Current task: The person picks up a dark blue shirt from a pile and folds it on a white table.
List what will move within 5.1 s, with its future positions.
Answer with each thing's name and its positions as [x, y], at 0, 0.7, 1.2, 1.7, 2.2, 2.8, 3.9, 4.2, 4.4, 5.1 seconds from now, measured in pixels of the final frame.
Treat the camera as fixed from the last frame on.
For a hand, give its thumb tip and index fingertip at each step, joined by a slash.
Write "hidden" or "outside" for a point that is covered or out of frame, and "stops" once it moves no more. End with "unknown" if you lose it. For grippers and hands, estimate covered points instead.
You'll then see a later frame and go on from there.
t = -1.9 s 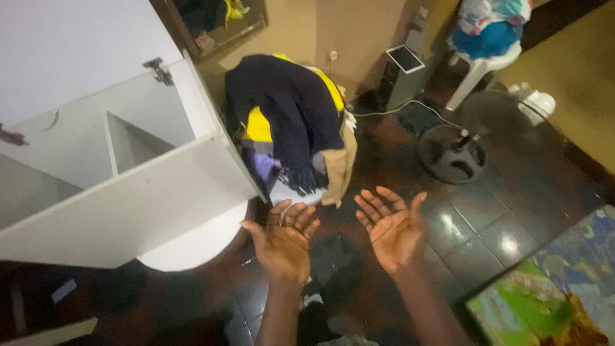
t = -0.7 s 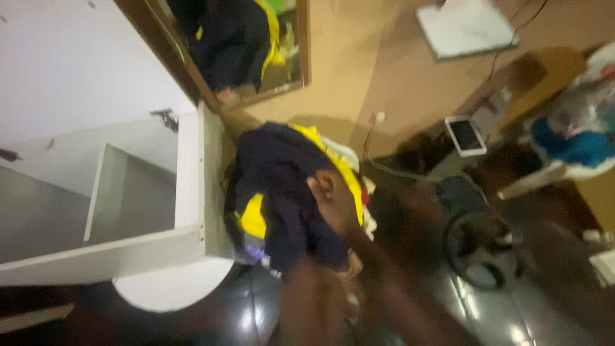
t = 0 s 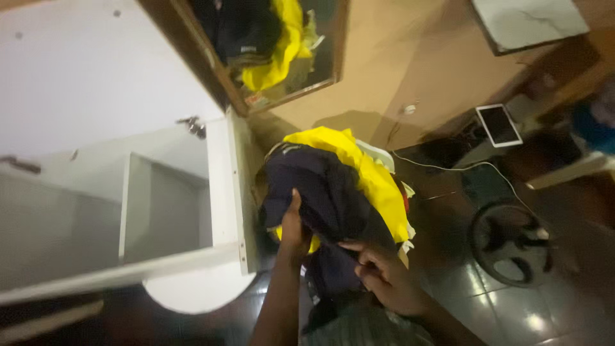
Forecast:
dark blue polo shirt with striped collar: [317, 200] [334, 185] [331, 221] [348, 216] [348, 90] [338, 215] [327, 211] [330, 217] [336, 214] [361, 209]
left hand: [289, 189]/[316, 184] [286, 196]/[288, 188] [302, 256]/[274, 244] [333, 224]/[326, 220] [255, 80]/[230, 68] [315, 288]/[316, 284] [275, 253]/[304, 228] [289, 242]/[315, 220] [306, 230]/[310, 223] [337, 237]/[309, 211]
right hand: [360, 268]/[352, 254] [399, 175]/[415, 135] [391, 218]/[396, 194] [403, 205]/[408, 182] [519, 10]/outside [406, 257]/[403, 255] [374, 255]/[372, 230] [370, 261]/[384, 207] [398, 244]/[395, 225] [400, 227]/[389, 204]

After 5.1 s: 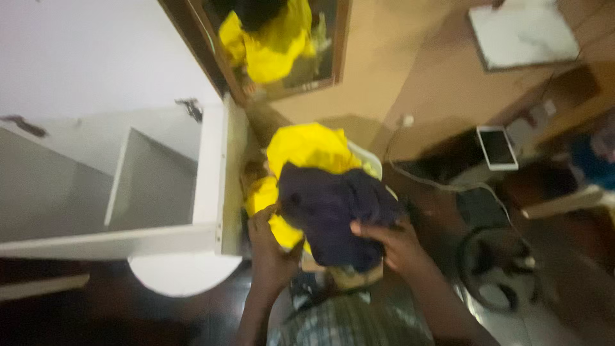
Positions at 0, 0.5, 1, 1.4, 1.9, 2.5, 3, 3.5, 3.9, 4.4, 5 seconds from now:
dark blue polo shirt with striped collar: [336, 211] [324, 188] [328, 190] [331, 213] [327, 216] [334, 234] [320, 217] [312, 242] [301, 250] [264, 330] outside
left hand: [305, 232]/[281, 204] [286, 190]/[272, 175] [315, 203]/[301, 168] [309, 215]/[302, 194] [267, 188]/[291, 182] [304, 185]/[307, 193] [289, 208]/[303, 207] [266, 233]/[287, 222] [261, 247]/[282, 239] outside outside
right hand: [363, 228]/[359, 207] [414, 185]/[413, 182] [349, 214]/[357, 182] [381, 182]/[355, 179] [376, 187]/[355, 183] [323, 215]/[327, 207] [362, 198]/[340, 185] [341, 229]/[334, 233] [325, 244]/[322, 250] [292, 324]/[277, 306] outside

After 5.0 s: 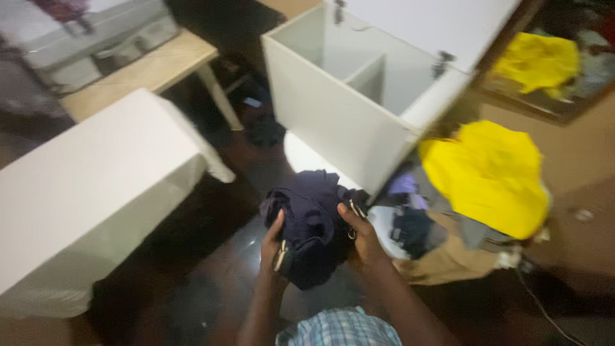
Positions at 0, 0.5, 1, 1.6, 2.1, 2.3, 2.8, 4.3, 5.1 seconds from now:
dark blue polo shirt with striped collar: [310, 223] [181, 256] [133, 214] [36, 140] [49, 187] [50, 184] [21, 169] outside [21, 178]
left hand: [280, 214]/[294, 215] [137, 250]/[170, 239] [80, 221]/[116, 220] outside [37, 213]/[26, 226] [57, 208]/[45, 225] [27, 191]/[36, 200] outside [20, 204]/[4, 201]
right hand: [342, 206]/[334, 202] [190, 225]/[196, 225] [131, 186]/[134, 186] [48, 121]/[42, 117] [114, 185]/[120, 185] [100, 203]/[112, 193] [34, 172]/[51, 179] [63, 142]/[58, 134] [91, 179]/[102, 156]

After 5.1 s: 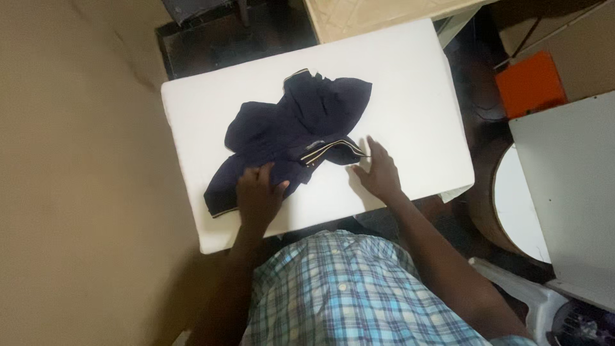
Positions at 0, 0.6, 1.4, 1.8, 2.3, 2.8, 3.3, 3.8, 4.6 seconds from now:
dark blue polo shirt with striped collar: [283, 135] [293, 137] [325, 184] [311, 174] [310, 178] [326, 197] [314, 153] stops
left hand: [289, 184]/[269, 168] [286, 153]/[284, 140] [253, 174]/[255, 170] [234, 155]/[231, 162] [256, 161]/[245, 157] [252, 178]/[253, 188] [301, 155]/[313, 171] [288, 151]/[279, 187] [253, 181]/[253, 190]
right hand: [352, 170]/[371, 139] [367, 142]/[359, 144] [388, 215]/[379, 191] [385, 138]/[381, 130] [384, 129]/[384, 122] [401, 168]/[403, 175] [308, 183]/[305, 190] [280, 190]/[278, 187] [269, 110]/[279, 112]

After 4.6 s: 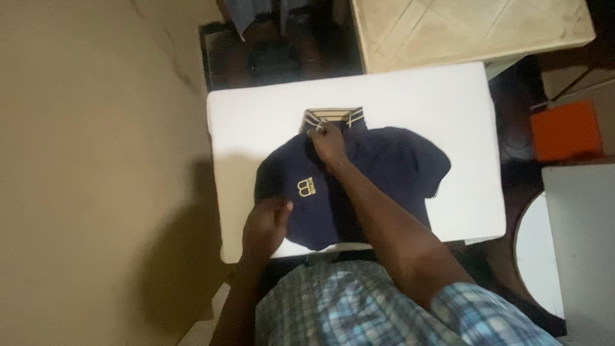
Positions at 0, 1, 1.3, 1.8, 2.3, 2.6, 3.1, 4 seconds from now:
dark blue polo shirt with striped collar: [344, 183] [404, 208] [380, 212] [381, 225] [386, 219] [393, 199] [368, 209] [347, 198]
left hand: [289, 205]/[287, 213] [377, 182]/[386, 173] [330, 194]/[339, 189] [389, 198]/[370, 210] [387, 189]/[384, 206] [370, 218]/[333, 221] [345, 162]/[374, 166] [328, 150]/[329, 163]
right hand: [310, 132]/[318, 133] [500, 154]/[498, 144] [481, 154]/[459, 154] [417, 202]/[412, 182] [444, 170]/[439, 175] [494, 126]/[480, 130] [402, 171]/[404, 166] [372, 214]/[385, 213]

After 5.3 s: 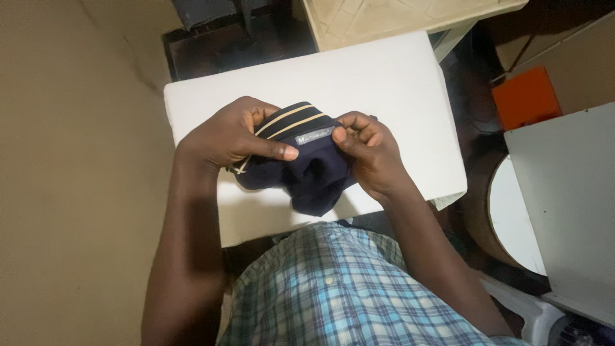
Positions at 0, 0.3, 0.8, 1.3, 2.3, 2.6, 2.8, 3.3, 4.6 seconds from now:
dark blue polo shirt with striped collar: [306, 159] [306, 160] [307, 165] [306, 165] [316, 161] [299, 150] [302, 142] [326, 136] [314, 122]
left hand: [290, 159]/[292, 141] [295, 159]/[293, 141] [291, 164]/[290, 148] [291, 164]/[288, 152] [296, 167]/[283, 174] [265, 100]/[281, 116] [257, 98]/[282, 110] [224, 93]/[290, 105] [244, 122]/[307, 113]
right hand: [338, 128]/[333, 129] [342, 131]/[337, 131] [339, 138]/[334, 137] [335, 139]/[333, 135] [352, 114]/[348, 113] [339, 125]/[349, 104] [304, 175]/[334, 133] [398, 106]/[394, 94] [300, 171]/[324, 141]

